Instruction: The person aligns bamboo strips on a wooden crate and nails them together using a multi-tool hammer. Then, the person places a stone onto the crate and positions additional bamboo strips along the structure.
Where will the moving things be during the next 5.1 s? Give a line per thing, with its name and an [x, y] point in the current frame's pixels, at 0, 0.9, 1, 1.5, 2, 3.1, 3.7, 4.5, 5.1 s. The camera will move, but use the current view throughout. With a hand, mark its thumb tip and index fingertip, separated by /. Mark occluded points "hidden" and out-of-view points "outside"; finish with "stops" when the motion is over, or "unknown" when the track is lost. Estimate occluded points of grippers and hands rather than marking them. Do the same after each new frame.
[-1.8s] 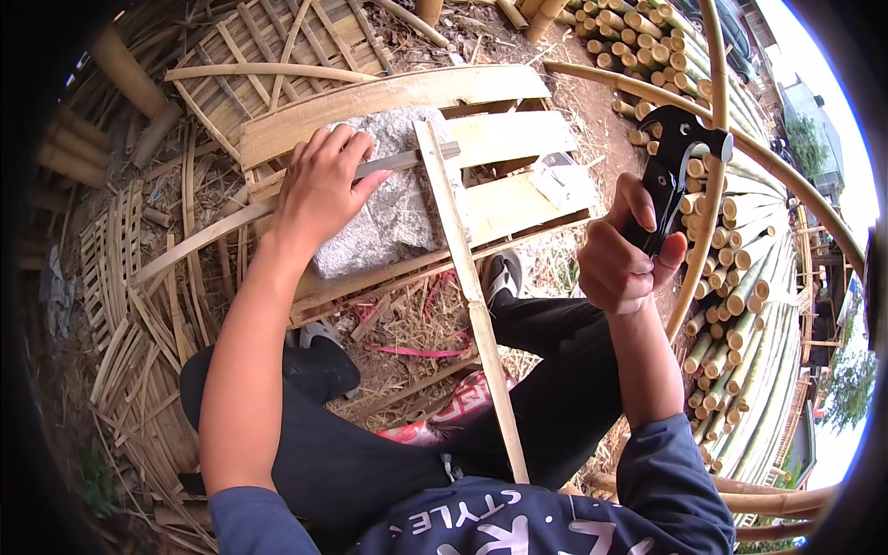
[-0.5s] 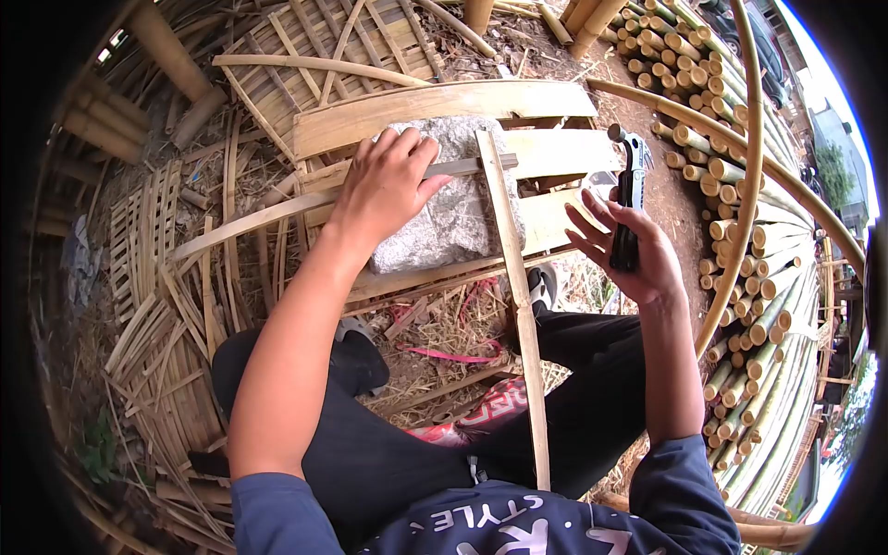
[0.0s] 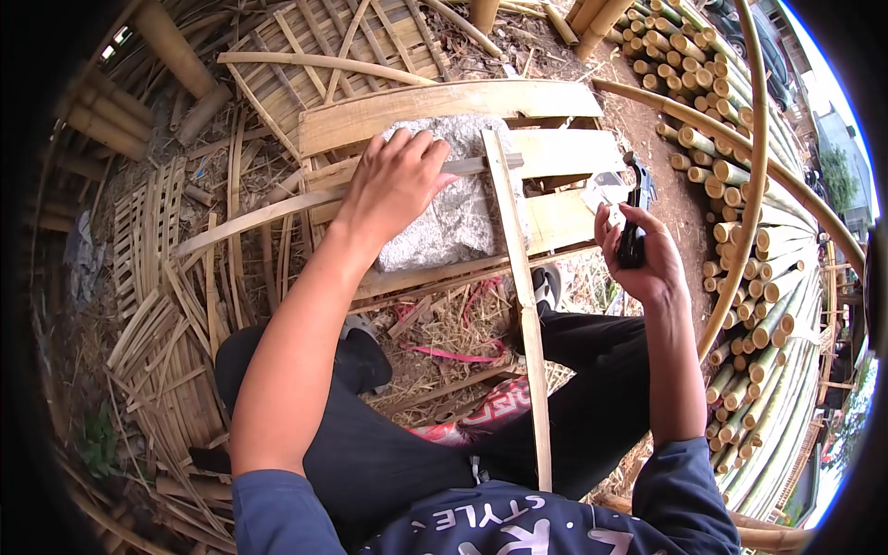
black multi-tool hammer: [635, 208] [630, 224] [630, 231] [625, 234] [623, 214] [667, 192] [682, 201] [657, 193] [658, 198]
two bamboo strips nailed in an L: [497, 164] [495, 163] [490, 163] [496, 111] [439, 77] [312, 94] [317, 91] [448, 126] [470, 123]
left hand: [448, 178]/[436, 156] [456, 171]/[450, 153] [448, 168]/[443, 164] [449, 142]/[442, 139] [397, 103]/[395, 85] [284, 119]/[276, 131] [289, 121]/[284, 121] [399, 158]/[394, 135] [420, 154]/[418, 128]
right hand: [625, 205]/[606, 209] [622, 206]/[610, 206] [623, 206]/[614, 206] [614, 203]/[607, 201] [616, 203]/[603, 204] [668, 210]/[653, 186] [682, 237]/[662, 198] [660, 199]/[621, 173] [661, 206]/[649, 195]

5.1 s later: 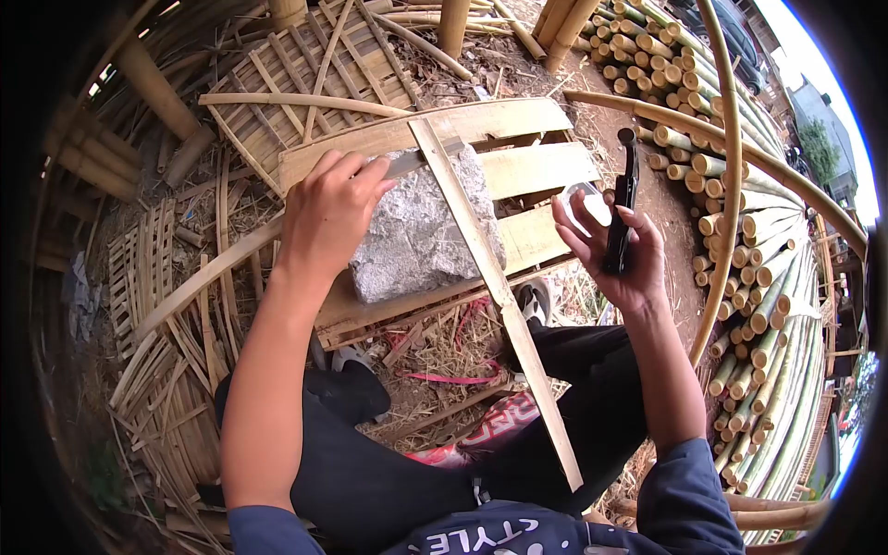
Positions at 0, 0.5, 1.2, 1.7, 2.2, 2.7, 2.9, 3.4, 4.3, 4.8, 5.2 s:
black multi-tool hammer: [623, 201] [700, 222] [704, 240] [701, 253] [694, 254] [617, 235] [617, 230] [609, 230] [598, 242] [573, 252] [572, 252]
two bamboo strips nailed in an L: [433, 153] [433, 156] [442, 155] [444, 155] [444, 154] [418, 141] [402, 136] [390, 141] [471, 157] stops
left hand: [388, 187]/[384, 163] [384, 191]/[385, 162] [394, 187]/[395, 160] [393, 186]/[395, 158] [395, 187]/[394, 159] [376, 174]/[369, 154] [362, 169]/[354, 154] [350, 173]/[345, 159] [427, 180]/[425, 160] [424, 184]/[423, 164] [428, 179]/[427, 159]
right hand: [627, 209]/[614, 200] [687, 291]/[682, 252] [676, 316]/[656, 270] [671, 330]/[648, 304] [664, 330]/[636, 316] [598, 214]/[577, 201] [597, 214]/[575, 201] [589, 210]/[569, 202] [576, 238]/[548, 227] [545, 258]/[521, 250] [545, 259]/[524, 258]

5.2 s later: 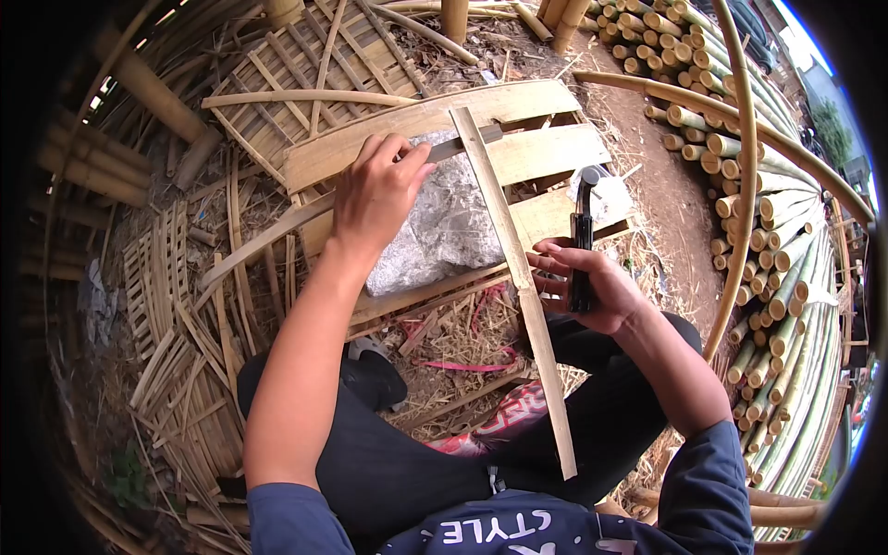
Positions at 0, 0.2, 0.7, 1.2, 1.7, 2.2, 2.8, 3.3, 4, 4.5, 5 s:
black multi-tool hammer: [581, 239] [584, 242] [590, 250] [586, 247] [589, 245] [598, 244] [622, 235] [635, 224] [568, 228] [547, 243] [532, 264]
two bamboo strips nailed in an L: [472, 140] [484, 140] [493, 154] [495, 156] [493, 155] [504, 155] [507, 156] [506, 155] [504, 147] stops
left hand: [429, 168]/[427, 149] [443, 165]/[440, 146] [459, 170]/[457, 153] [454, 164]/[455, 133] [416, 177]/[412, 163] [432, 178]/[430, 159] [422, 177]/[420, 157] [417, 173]/[416, 150] [186, 169]/[177, 140] [296, 420]/[289, 411] [306, 420]/[298, 410]
right hand: [552, 247]/[533, 245] [554, 252]/[536, 258] [560, 259]/[537, 261] [555, 260]/[535, 258] [558, 260]/[533, 257] [571, 260]/[547, 255] [597, 238]/[577, 232] [609, 219]/[594, 214] [561, 256]/[576, 237] [549, 246]/[551, 212] [584, 244]/[589, 230]

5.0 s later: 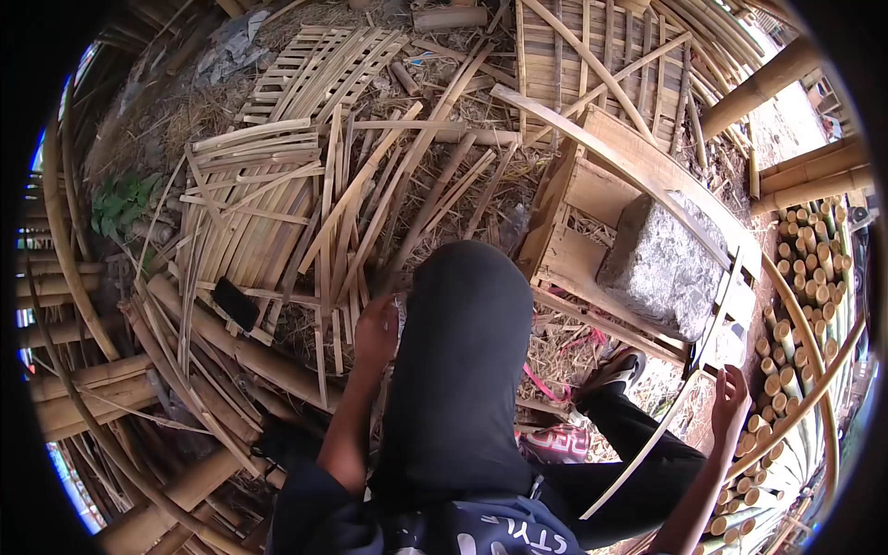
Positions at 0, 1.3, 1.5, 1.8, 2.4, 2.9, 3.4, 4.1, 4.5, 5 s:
single flat bamboo strip: [355, 187] [355, 187] [364, 172] [330, 174] [334, 224] [410, 90] [714, 223] [728, 324] [713, 319] [674, 290]
left hand: [395, 311]/[395, 297] [348, 260]/[336, 244] [321, 253]/[310, 240] [318, 252]/[313, 241] [272, 316]/[269, 322] [249, 313]/[238, 295] [559, 413]/[567, 389] [618, 463]/[623, 437] [599, 455]/[602, 433] [749, 229]/[726, 187]
right hand: [722, 372]/[725, 365] [677, 424]/[688, 405] [679, 426]/[689, 404] [679, 424]/[684, 403] [677, 430]/[681, 403] [690, 437]/[694, 411] [722, 448]/[725, 430] [681, 423]/[688, 385] [659, 412]/[665, 381] [641, 415]/[665, 392]

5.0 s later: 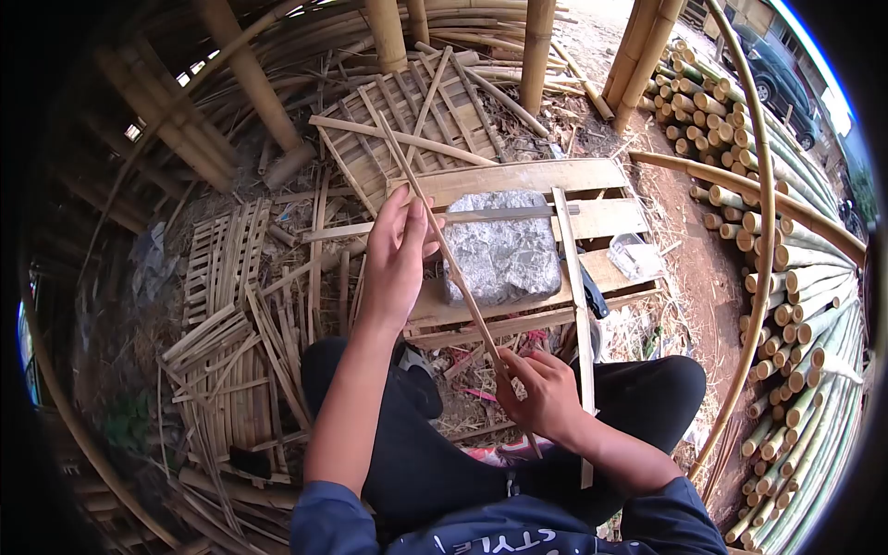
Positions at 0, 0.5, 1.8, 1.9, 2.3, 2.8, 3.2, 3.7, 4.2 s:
single flat bamboo strip: [458, 277] [437, 284] [531, 350] [526, 350] [529, 355] [535, 351] stops
left hand: [423, 208]/[415, 191] [401, 207]/[404, 190] [531, 288]/[526, 280] [529, 290]/[524, 281] [531, 298]/[530, 292] stops
right hand: [506, 377]/[501, 349] [496, 387]/[490, 353] [599, 317]/[608, 300] [594, 318]/[606, 295] [570, 335]/[596, 281] [574, 333]/[583, 289] stops

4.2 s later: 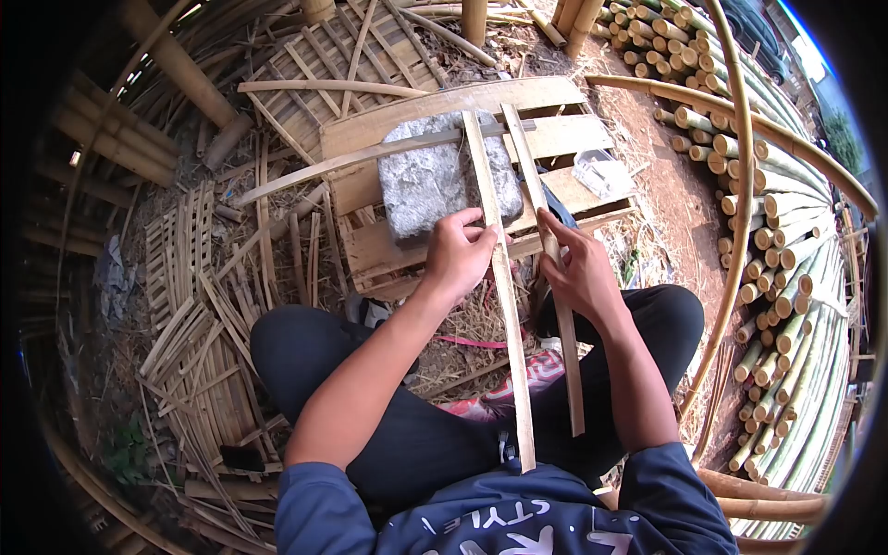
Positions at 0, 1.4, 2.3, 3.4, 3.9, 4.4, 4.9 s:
left hand: [497, 225]/[494, 216] [491, 218]/[493, 220] [491, 216]/[491, 214] [493, 219]/[477, 207] stops
right hand: [547, 259]/[544, 213] [547, 259]/[544, 212] [547, 259]/[543, 210] [545, 259]/[541, 212] [547, 260]/[542, 212] [536, 253]/[559, 198] [535, 254]/[559, 196]

